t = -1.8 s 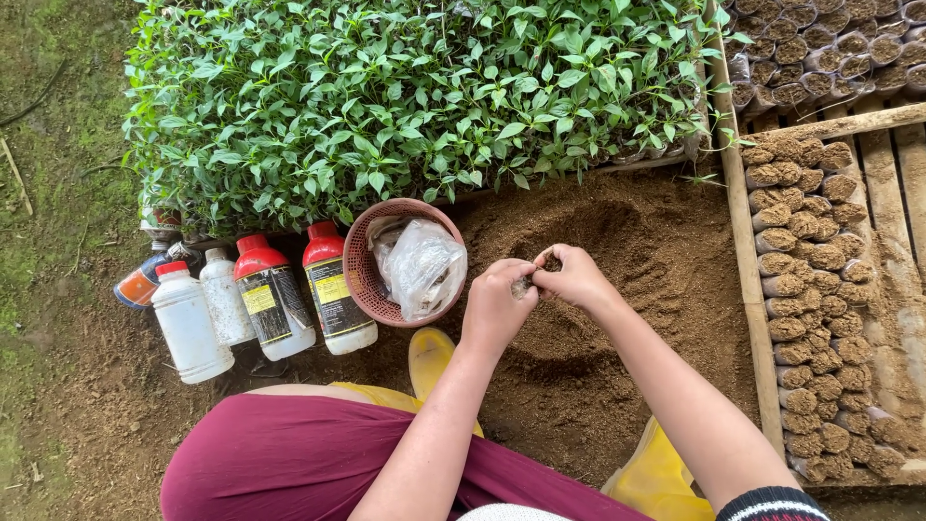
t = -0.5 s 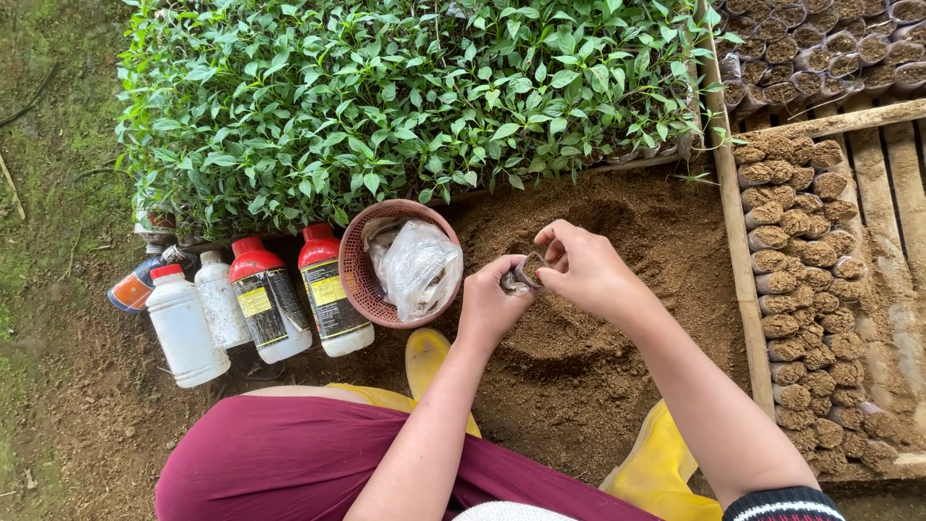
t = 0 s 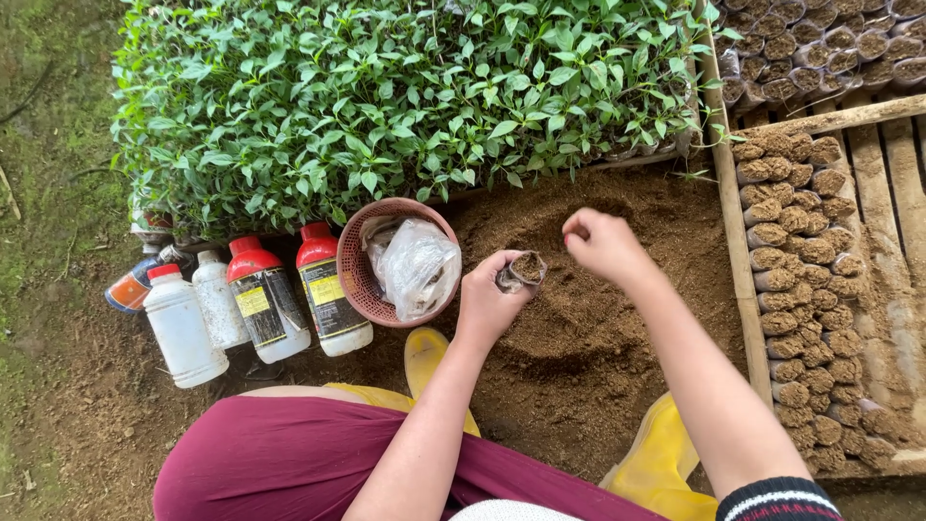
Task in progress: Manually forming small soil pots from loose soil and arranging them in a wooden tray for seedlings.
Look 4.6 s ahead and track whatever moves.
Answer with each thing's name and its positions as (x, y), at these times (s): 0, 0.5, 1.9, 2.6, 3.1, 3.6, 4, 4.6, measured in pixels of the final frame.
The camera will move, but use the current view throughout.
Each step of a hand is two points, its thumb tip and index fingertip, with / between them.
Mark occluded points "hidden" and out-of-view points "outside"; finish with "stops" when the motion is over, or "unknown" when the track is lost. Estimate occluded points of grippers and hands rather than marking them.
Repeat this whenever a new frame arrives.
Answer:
right hand: (575, 244)/(567, 237) (550, 276)/(551, 271) (543, 221)/(552, 229) (535, 271)/(547, 254) (543, 217)/(545, 239) (553, 242)/(549, 237) (545, 291)/(550, 295) (549, 212)/(533, 217)

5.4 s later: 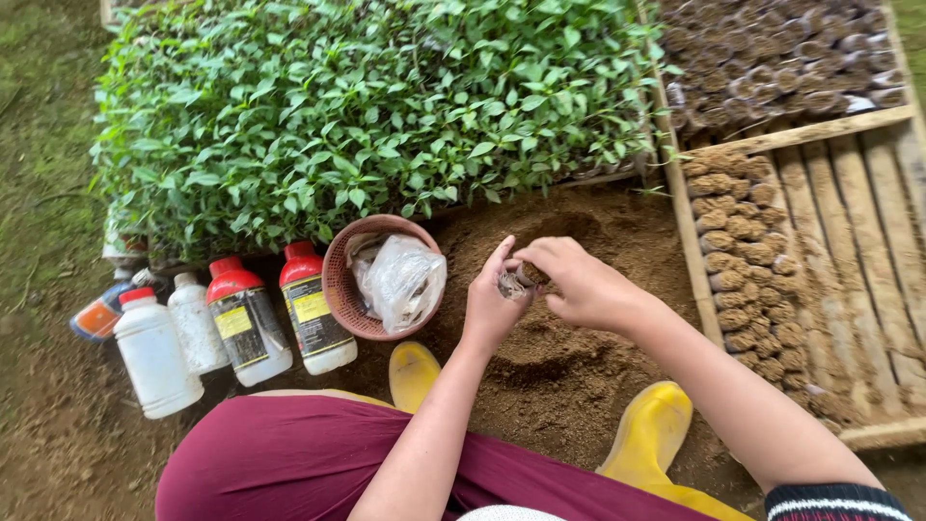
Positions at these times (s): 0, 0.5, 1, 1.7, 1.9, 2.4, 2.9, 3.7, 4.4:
small plastic seedling bag of soil: (528, 275) (705, 319) (853, 346) (788, 330) (790, 331) (805, 332) (819, 401) stops
small plastic seedling bag of soil: hidden hidden hidden hidden hidden hidden hidden (605, 308) (543, 295)
left hand: (535, 290)/(511, 240) (557, 315)/(568, 286) (582, 341)/(555, 356) (583, 342)/(560, 358) (579, 344)/(557, 361) (574, 275)/(566, 316) (551, 306)/(548, 338) (607, 310)/(622, 288) (534, 322)/(538, 273)
right hand: (553, 300)/(519, 255) (728, 351)/(714, 318) (855, 362)/(864, 357) (809, 359)/(793, 321) (812, 367)/(799, 320) (833, 367)/(827, 315) (809, 324)/(797, 313) (777, 360)/(772, 364) (564, 296)/(562, 291)

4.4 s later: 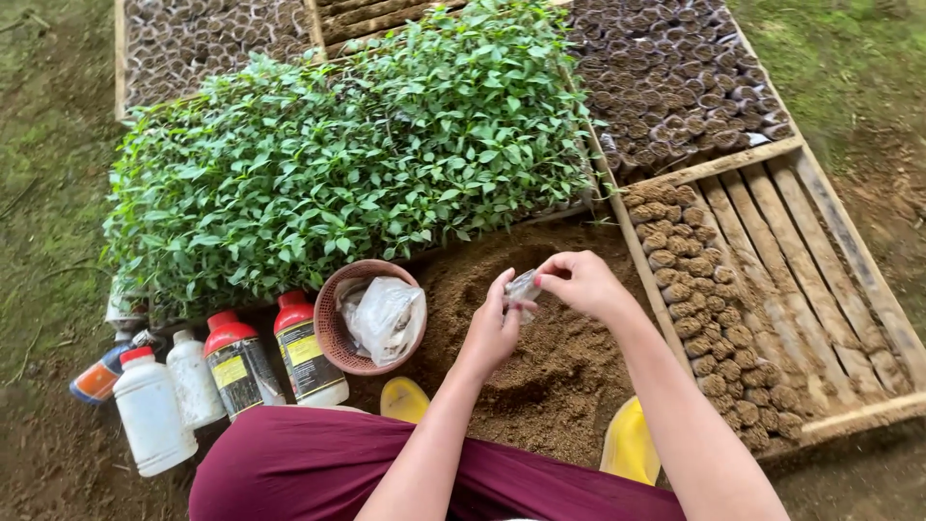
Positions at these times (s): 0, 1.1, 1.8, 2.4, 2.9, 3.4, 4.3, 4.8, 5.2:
small plastic seedling bag of soil: (522, 287) (487, 288) (483, 299) (483, 292) (477, 294) (481, 299) (485, 298) (488, 315) (488, 312)
left hand: (517, 309)/(516, 268) (478, 289)/(481, 293) (473, 302)/(466, 307) (472, 306)/(471, 303) (473, 304)/(478, 290) (473, 306)/(478, 294) (474, 305)/(479, 295) (486, 317)/(484, 310) (487, 319)/(489, 303)
right hand: (541, 286)/(538, 283) (546, 306)/(557, 317) (493, 285)/(506, 294) (491, 302)/(498, 300) (482, 302)/(493, 302) (496, 296)/(502, 298) (491, 307)/(499, 306) (499, 241)/(497, 261) (511, 237)/(516, 268)

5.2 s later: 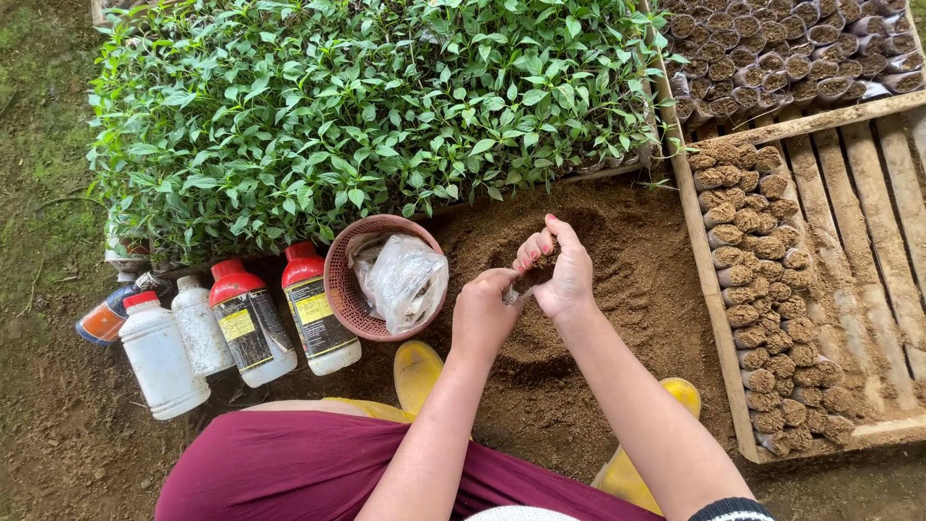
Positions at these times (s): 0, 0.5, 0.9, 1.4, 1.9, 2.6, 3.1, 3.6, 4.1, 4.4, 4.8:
small plastic seedling bag of soil: (515, 294) (514, 291) (509, 287) (515, 276) (525, 274) (531, 278) (529, 278) (524, 278) (520, 279) (522, 277) (518, 284)
left hand: (513, 301)/(517, 283) (516, 298)/(517, 278) (513, 293)/(519, 271) (511, 290)/(512, 263) (502, 284)/(512, 262) (526, 294)/(519, 267) (527, 296)/(523, 264) (533, 294)/(524, 264) (531, 293)/(525, 265) (526, 295)/(522, 268) (521, 293)/(520, 271)
right hand: (553, 213)/(556, 253) (550, 218)/(548, 264) (546, 223)/(530, 257) (532, 272)/(532, 259) (528, 278)/(534, 265) (552, 270)/(530, 270) (537, 280)/(534, 265) (552, 267)/(554, 261) (543, 278)/(540, 270) (565, 198)/(556, 221) (515, 226)/(506, 266)

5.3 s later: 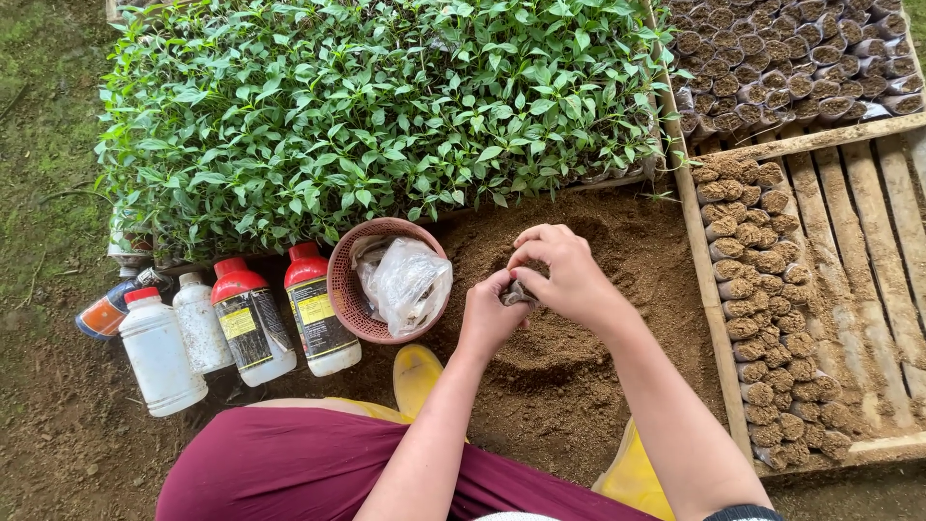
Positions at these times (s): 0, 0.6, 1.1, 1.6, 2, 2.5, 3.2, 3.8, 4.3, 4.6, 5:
small plastic seedling bag of soil: (521, 289) (523, 287) (518, 282) (519, 280) (519, 280) (514, 280) (558, 308) (888, 369) (805, 332) (798, 336) (798, 337)
left hand: (527, 304)/(530, 286) (524, 305)/(529, 277) (523, 297)/(525, 270) (533, 292)/(523, 266) (524, 298)/(523, 271) (525, 298)/(523, 270) (569, 326)/(563, 272) (574, 368)/(560, 381) unknown
right hand: (518, 275)/(516, 273) (539, 274)/(526, 257) (552, 260)/(542, 247) (543, 316)/(541, 306) (566, 273)/(548, 257) (574, 307)/(517, 238) (583, 325)/(559, 304) (905, 388)/(878, 378) (803, 345)/(801, 331) (805, 364)/(797, 333) (824, 370)/(800, 329)

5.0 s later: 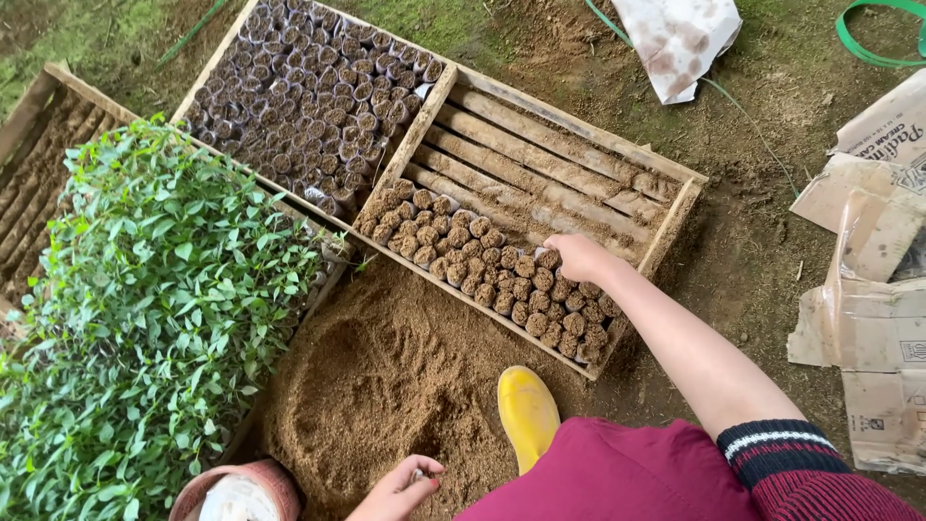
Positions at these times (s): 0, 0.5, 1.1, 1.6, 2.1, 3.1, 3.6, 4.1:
small clear plastic seedling bag: (418, 476) (296, 457) (285, 480) (302, 471) (318, 453) (327, 469) stops
left hand: (433, 487)/(443, 479) (300, 469)/(299, 430) (266, 482)/(252, 442) (306, 475)/(296, 469) (306, 482)/(300, 480) (317, 482)/(327, 473) stops
right hand: (578, 264)/(546, 249) (425, 361)/(401, 356) (291, 468)/(288, 461) (300, 465)/(295, 468) (339, 428)/(339, 429) (420, 453)/(414, 437) (408, 460)/(411, 441) (324, 396)/(330, 411)

